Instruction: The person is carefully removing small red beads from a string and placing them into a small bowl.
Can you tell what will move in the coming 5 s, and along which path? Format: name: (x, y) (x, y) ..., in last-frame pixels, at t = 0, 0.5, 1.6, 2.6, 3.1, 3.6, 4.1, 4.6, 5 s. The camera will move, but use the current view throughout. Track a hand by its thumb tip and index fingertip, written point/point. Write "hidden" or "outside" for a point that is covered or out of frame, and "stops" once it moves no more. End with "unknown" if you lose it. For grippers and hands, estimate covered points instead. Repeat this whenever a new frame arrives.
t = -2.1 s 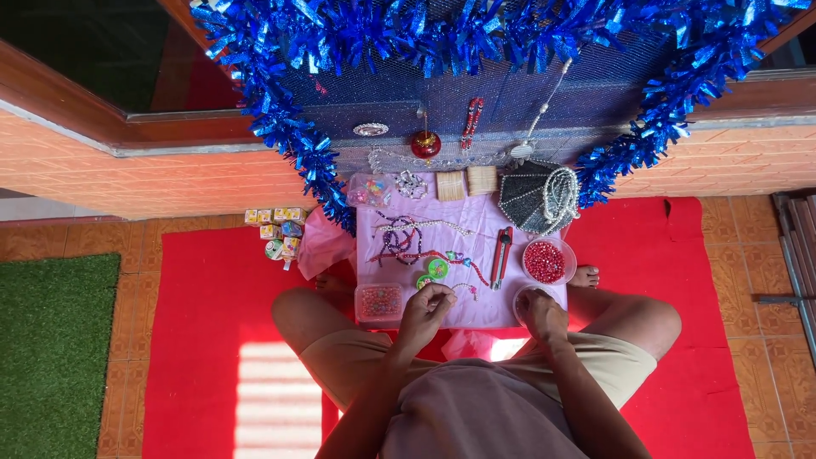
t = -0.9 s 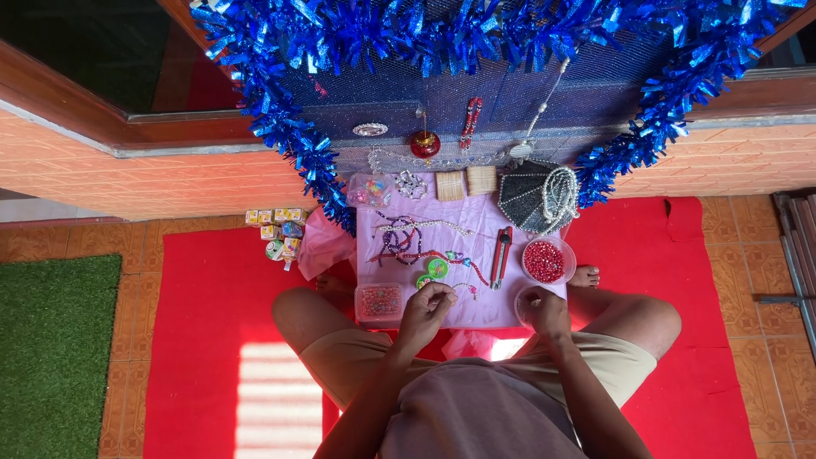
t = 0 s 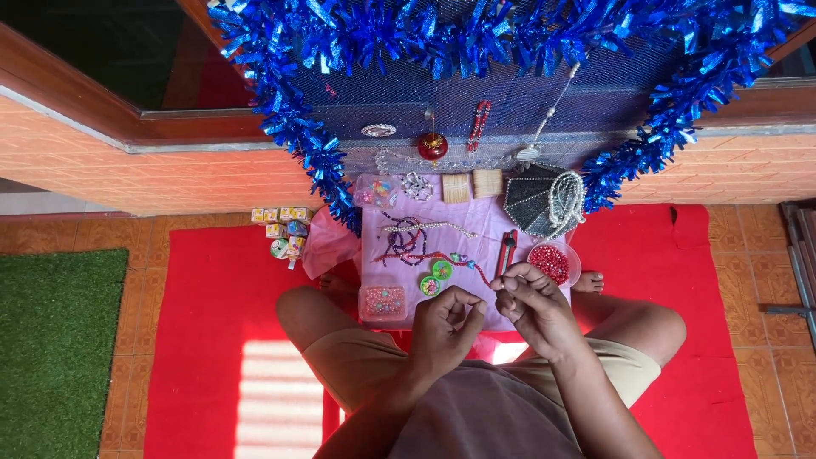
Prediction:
small clear bead: (495, 284) (490, 290) (492, 292) (493, 297) (499, 293) (499, 291) (500, 293) (511, 285) (521, 285)
right hand: (511, 284)/(508, 274) (505, 289)/(505, 279) (503, 296)/(502, 289) (497, 306)/(494, 302) (503, 294)/(500, 294) (504, 303)/(499, 293) (505, 298)/(503, 298) (518, 293)/(522, 281) (533, 288)/(528, 281)

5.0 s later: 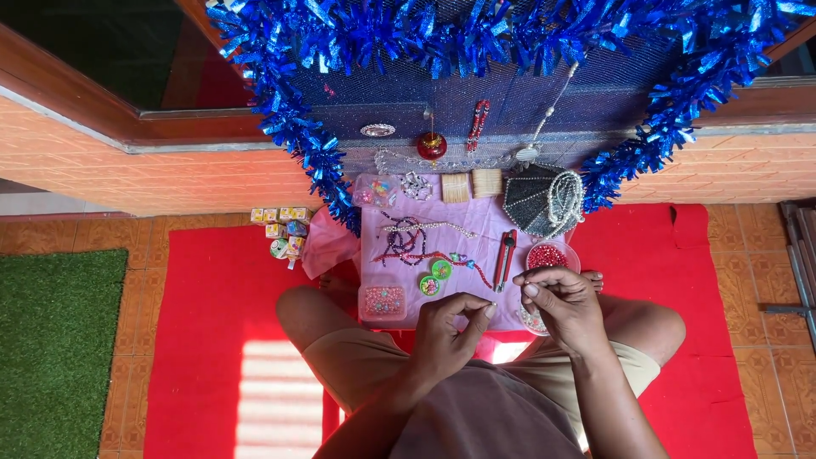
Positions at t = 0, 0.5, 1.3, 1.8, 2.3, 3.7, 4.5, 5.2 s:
thin string with pink and clear beads: hidden hidden hidden hidden (489, 317) (486, 326) (486, 327) (466, 318)
small clear bead: (522, 284) (518, 289) (516, 292) (500, 300) (499, 304) hidden hidden hidden
left hand: (490, 312)/(491, 309) (493, 314)/(492, 312) (491, 313)/(491, 311) (489, 313)/(490, 310) (496, 326)/(496, 313) (479, 331)/(501, 311) (485, 321)/(500, 313) (482, 330)/(487, 314)
right hand: (533, 288)/(528, 280) (529, 296)/(523, 287) (522, 299)/(521, 281) (508, 307)/(506, 293) (511, 311)/(502, 304) (600, 235)/(598, 232) (597, 235)/(596, 232) (533, 279)/(528, 279)

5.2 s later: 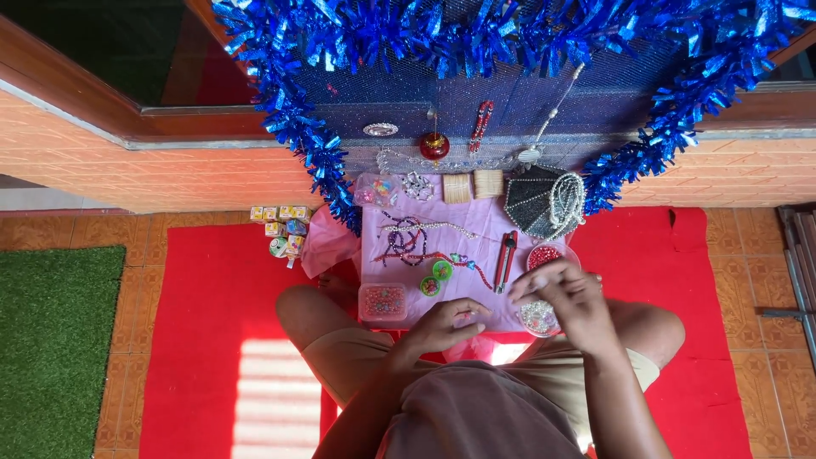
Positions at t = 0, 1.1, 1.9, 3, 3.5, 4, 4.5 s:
small clear bead: hidden hidden hidden (539, 303) (530, 280) (514, 302) (520, 302)
left hand: (483, 329)/(488, 314) (475, 295)/(476, 294) (475, 298)/(476, 297) (472, 297)/(472, 296) (478, 294)/(478, 291) (491, 315)/(491, 308) (495, 318)/(493, 311)
right hand: (536, 279)/(530, 279) (544, 304)/(541, 297) (531, 307)/(530, 305) (531, 308)/(532, 304) (529, 289)/(530, 278) (514, 313)/(522, 303) (520, 313)/(526, 301)

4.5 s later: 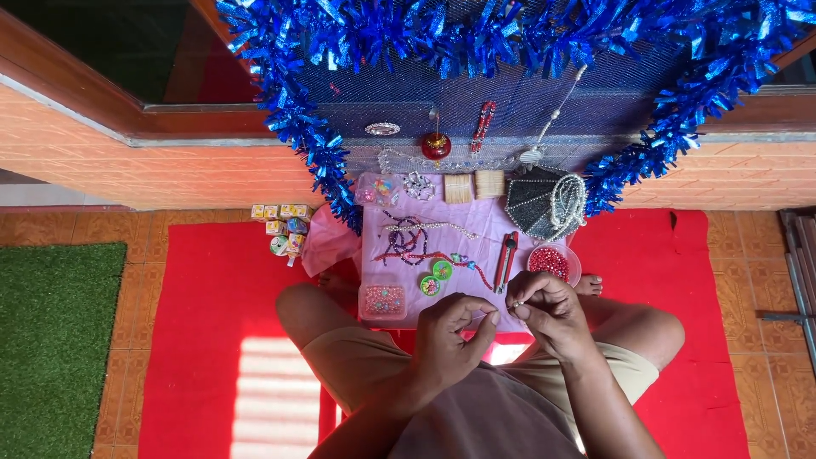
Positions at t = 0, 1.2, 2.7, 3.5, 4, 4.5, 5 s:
small clear bead: (518, 303) (519, 303) (502, 305) (510, 307) (516, 306) (507, 308) (502, 307)
right hand: (518, 314)/(524, 302) (519, 314)/(525, 302) (507, 312)/(511, 304) (516, 314)/(518, 305) (518, 313)/(521, 304) (509, 316)/(512, 307) (503, 314)/(502, 308)

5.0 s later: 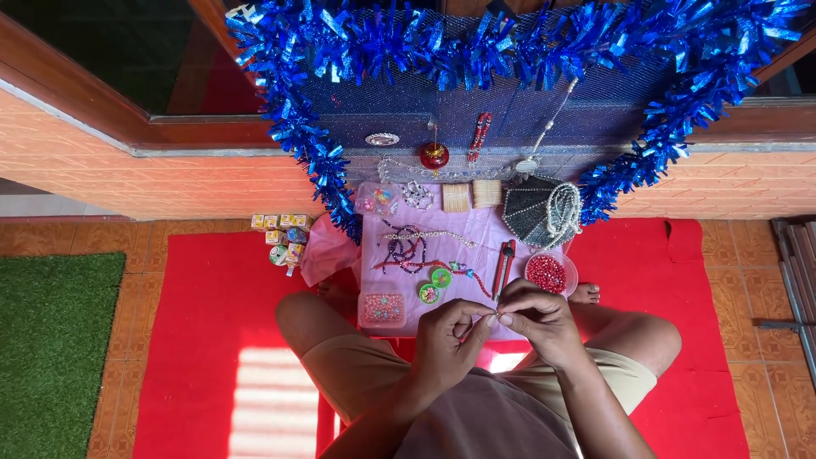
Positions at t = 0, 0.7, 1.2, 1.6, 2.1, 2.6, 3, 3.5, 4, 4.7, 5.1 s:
thin string with pink and clear beads: hidden (474, 322) (456, 321) (457, 316) (460, 316) (472, 319) (473, 317) (470, 317) (462, 316) (451, 324) (459, 298)
left hand: (491, 323)/(490, 314) (484, 329)/(485, 320) (475, 325)/(474, 317) (475, 323)/(472, 314) (476, 327)/(474, 310) (467, 323)/(478, 308) (469, 319)/(477, 309) (471, 315)/(476, 310) (470, 312)/(470, 310) (451, 341)/(450, 325) (447, 329)/(452, 314)
right hand: (500, 321)/(499, 315) (497, 326)/(492, 322) (533, 310)/(531, 303) (570, 305)/(572, 298) (617, 258)/(618, 254) (623, 252)/(622, 248) (622, 252)/(621, 249) (618, 253)/(617, 250) (607, 257)/(607, 252) (545, 274)/(543, 272) (543, 275)/(543, 275)

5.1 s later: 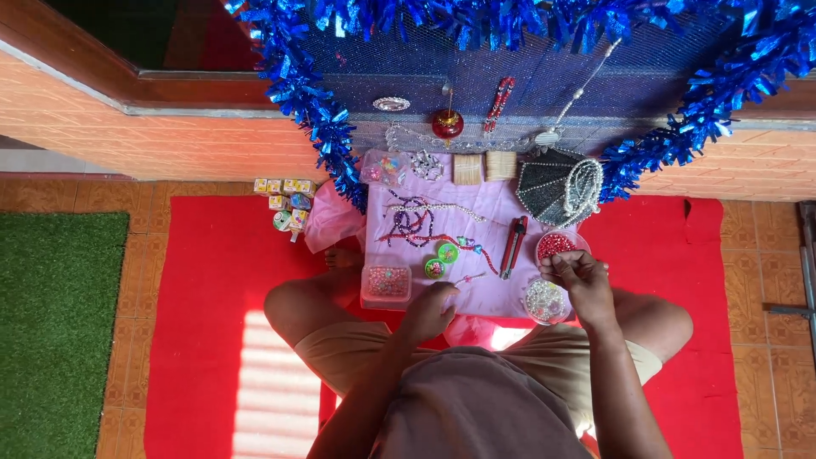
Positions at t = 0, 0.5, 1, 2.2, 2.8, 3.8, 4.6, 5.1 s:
thin string with pink and clear beads: (467, 279) (467, 277) (467, 276) (469, 280) (468, 282) (503, 282) (462, 294) (462, 294)
left hand: (452, 310)/(459, 294) (445, 326)/(449, 322) (445, 316)/(446, 317) (454, 308)/(451, 310) (455, 303)/(453, 307) (512, 292)/(513, 283) (478, 290)/(481, 289) (477, 289)/(479, 290)
right hand: (557, 259)/(557, 259) (555, 266)/(555, 266) (555, 265)/(556, 264) (554, 269)/(554, 268) (551, 271)/(551, 270) (526, 275)/(526, 272) (535, 304)/(537, 294) (537, 298)/(536, 295)

